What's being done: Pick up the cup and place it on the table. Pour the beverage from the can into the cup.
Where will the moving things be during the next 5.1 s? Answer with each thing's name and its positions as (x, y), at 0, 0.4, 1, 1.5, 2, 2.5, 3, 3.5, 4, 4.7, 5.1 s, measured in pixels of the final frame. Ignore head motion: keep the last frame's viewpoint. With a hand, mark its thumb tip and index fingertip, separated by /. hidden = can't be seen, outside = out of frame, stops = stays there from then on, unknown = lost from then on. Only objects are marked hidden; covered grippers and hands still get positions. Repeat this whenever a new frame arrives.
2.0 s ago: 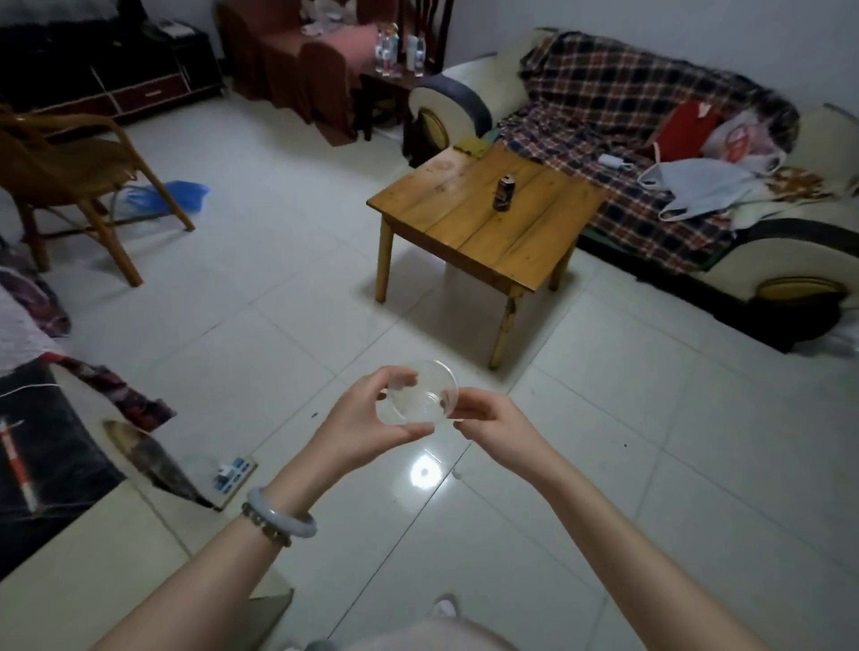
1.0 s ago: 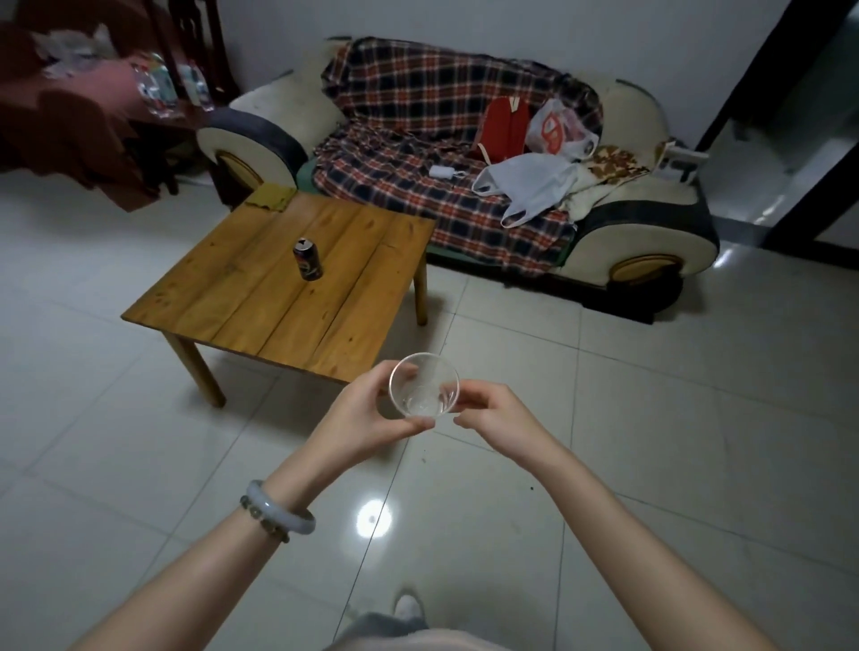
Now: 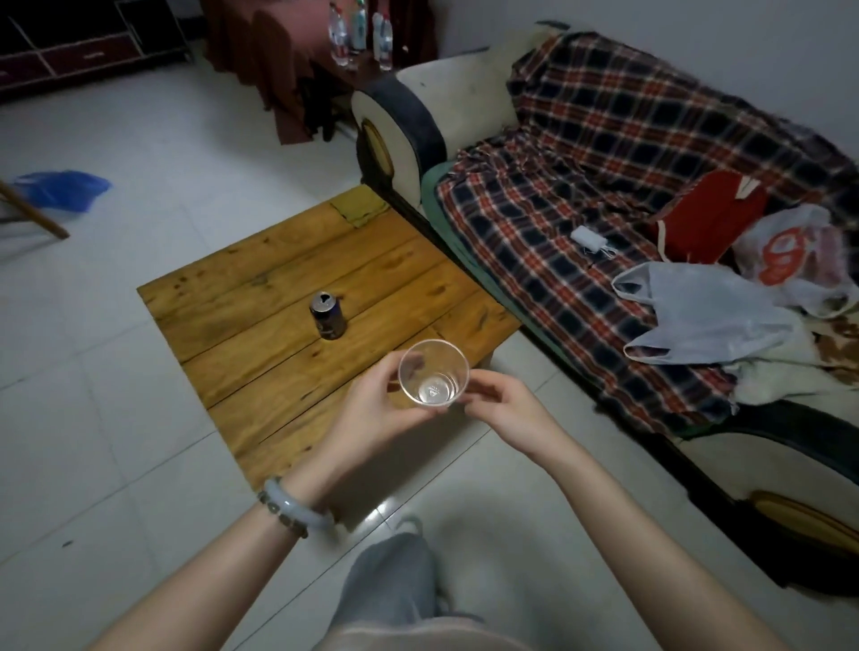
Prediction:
clear plastic cup: (434, 376) (419, 270) (381, 244) (384, 280) stops
blue Pepsi can: (327, 315) (327, 315) (327, 315) (327, 315) (327, 315) (327, 315) (327, 315) (327, 316) (328, 315) (322, 267) (362, 200)
left hand: (448, 411)/(429, 358) (433, 290)/(413, 255) (394, 256)/(372, 239) (397, 284)/(374, 274) (396, 288)/(371, 279) (383, 321)/(357, 317) (319, 337)/(302, 317) (344, 342)/(319, 327) (317, 317)/(328, 320) (313, 309)/(316, 300) (345, 245)/(352, 240)
right hand: (464, 407)/(443, 377) (445, 291)/(428, 274) (399, 255)/(391, 250) (396, 287)/(387, 282) (399, 296)/(385, 294) (407, 268)/(397, 261) (353, 319)/(333, 305) (348, 321)/(325, 305) (341, 322)/(321, 308) (323, 286)/(309, 257) (368, 225)/(349, 189)

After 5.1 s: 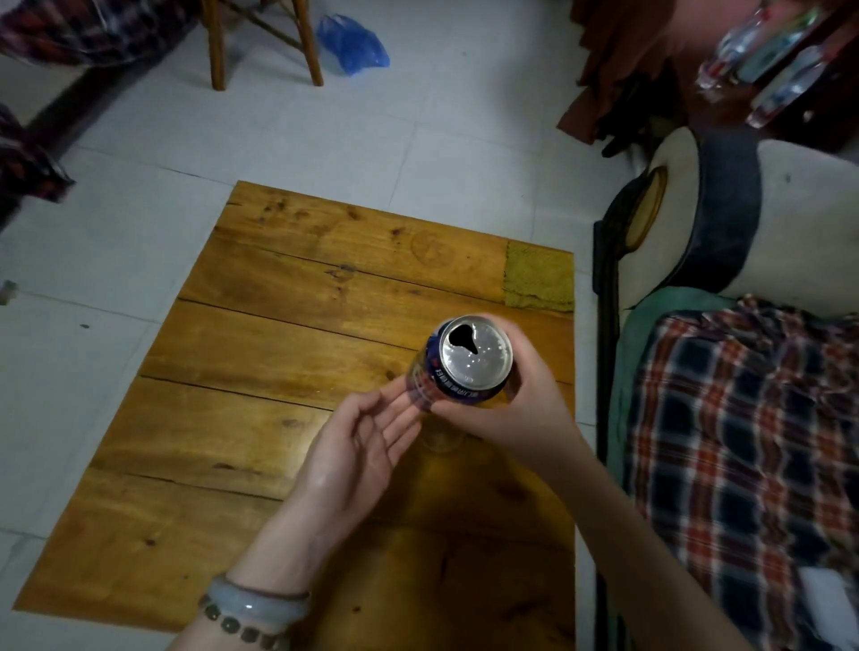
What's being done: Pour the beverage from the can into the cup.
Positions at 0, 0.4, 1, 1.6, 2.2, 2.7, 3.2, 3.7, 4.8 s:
blue Pepsi can: (463, 365) (540, 448) (503, 447) (490, 435) (487, 429) (484, 432) (487, 434) (488, 433) (495, 432)
left hand: (380, 393)/(416, 380) (467, 466)/(500, 460) (449, 480)/(454, 469) (452, 464)/(431, 408) (450, 451)/(435, 409) stops
right hand: (430, 415)/(459, 326) (511, 478)/(530, 411) (483, 478)/(499, 424) (477, 468)/(481, 413) (479, 460)/(475, 410) (480, 464)/(475, 420) (482, 467)/(479, 423) (484, 467)/(481, 424) (491, 468)/(486, 421)

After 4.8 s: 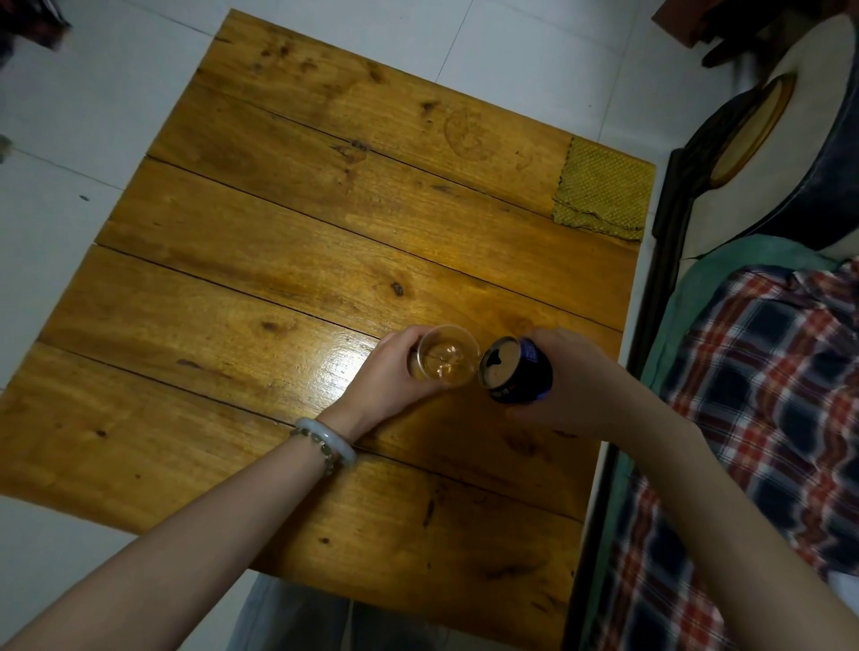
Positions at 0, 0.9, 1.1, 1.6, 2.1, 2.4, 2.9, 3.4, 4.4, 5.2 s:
blue Pepsi can: (517, 372) (508, 370) (507, 370) (507, 370) (506, 366) stops
right hand: (503, 415)/(505, 357) (494, 413)/(498, 356) (495, 413)/(500, 360) (497, 412)/(499, 359) (494, 408)/(502, 359) (494, 407)/(502, 357) (492, 406)/(499, 351) stops

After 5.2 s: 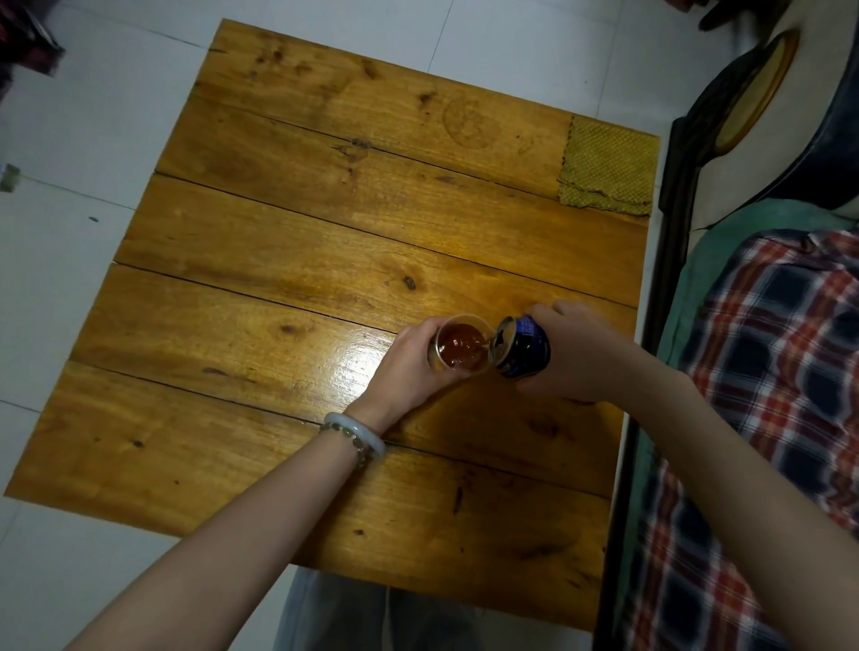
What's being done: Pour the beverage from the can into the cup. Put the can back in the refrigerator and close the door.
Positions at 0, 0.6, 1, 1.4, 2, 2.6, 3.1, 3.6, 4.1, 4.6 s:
blue Pepsi can: (522, 348) (514, 320) (367, 314) (367, 319) (364, 322) (357, 323) (250, 363) hidden hidden hidden
left hand: (473, 371)/(458, 322) (426, 377)/(402, 314) (365, 372)/(341, 299) (353, 353)/(345, 306) (358, 364)/(338, 303) (389, 351)/(346, 300) (305, 423)/(227, 320) unknown
right hand: (513, 386)/(516, 331) (479, 365)/(489, 278) (342, 352)/(363, 279) (335, 348)/(369, 294) (381, 386)/(403, 325) (396, 393)/(402, 359) (377, 357)/(345, 363) outside unknown

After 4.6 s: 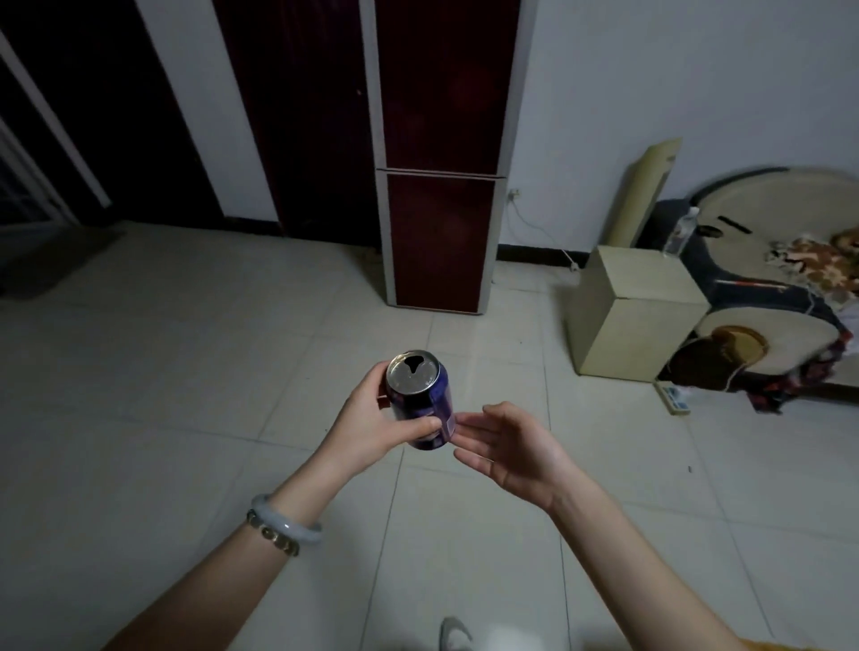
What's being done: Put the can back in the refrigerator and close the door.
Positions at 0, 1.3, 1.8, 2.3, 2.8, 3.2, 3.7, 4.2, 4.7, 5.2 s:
blue Pepsi can: (420, 397) (305, 139) (315, 107) (336, 69) (333, 48) (325, 44) (328, 47) (321, 46) (334, 44) (355, 49)
dark red upper refrigerator door: (446, 83) (446, 83) (446, 83) (446, 83) (446, 83) (446, 83) (424, 9) (442, 26) (465, 49) (491, 74)
left hand: (441, 428)/(421, 370) (313, 154)/(310, 136) (322, 124)/(320, 106) (342, 81)/(342, 71) (338, 56)/(338, 48) (330, 53)/(331, 44) (333, 55)/(334, 49) (326, 56)/(330, 49) (339, 58)/(349, 47) (358, 66)/(373, 54)
right hand: (481, 415)/(454, 421) (343, 164)/(329, 173) (347, 127)/(334, 133) (364, 93)/(354, 99) (359, 75)/(358, 77) (362, 61)/(360, 54) (366, 62)/(364, 55) (363, 63)/(365, 66) (370, 76)/(371, 78) (405, 98)/(404, 82)

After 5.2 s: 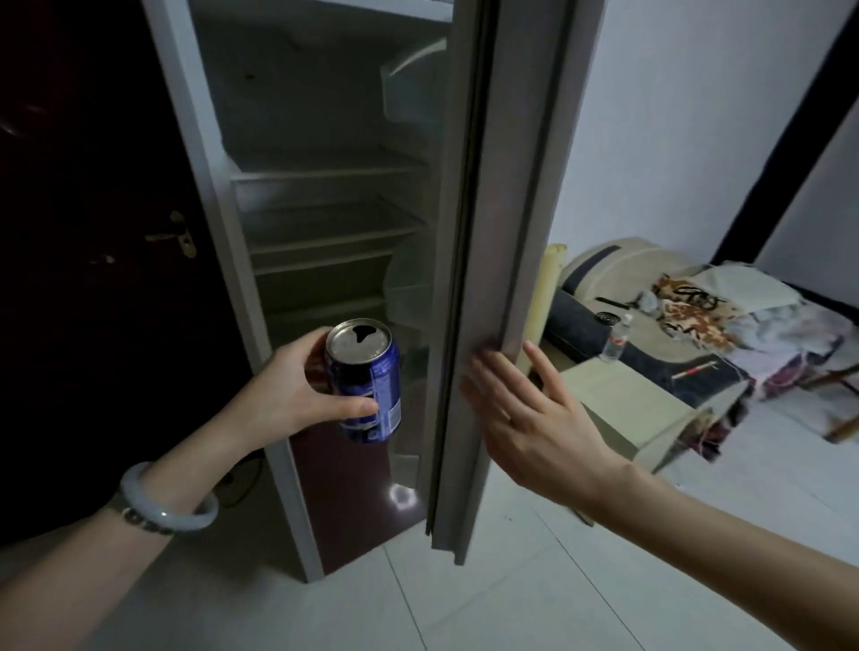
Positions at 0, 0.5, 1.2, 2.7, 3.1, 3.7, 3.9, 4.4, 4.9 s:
blue Pepsi can: (364, 380) (713, 439) (746, 228) (711, 195) (706, 200) (720, 196) stops
dark red upper refrigerator door: (476, 255) (567, 242) (602, 226) (596, 221) (596, 219) (594, 216) (595, 213) (585, 212) (574, 231)
left hand: (377, 415)/(374, 342) (585, 446)/(571, 369) (662, 311)/(659, 266) (658, 246)/(655, 224) (654, 247)/(652, 224) (651, 236)/(623, 184) (699, 272)/(693, 225) (696, 321)/(697, 281) (647, 335)/(632, 300)
right hand: (496, 421)/(470, 379) (626, 417)/(670, 343) (735, 340)/(783, 296) (746, 318)/(783, 276) (749, 320)/(783, 276) (747, 326)/(786, 280) (746, 329)/(786, 282) (743, 340)/(785, 295) (738, 401)/(757, 335)

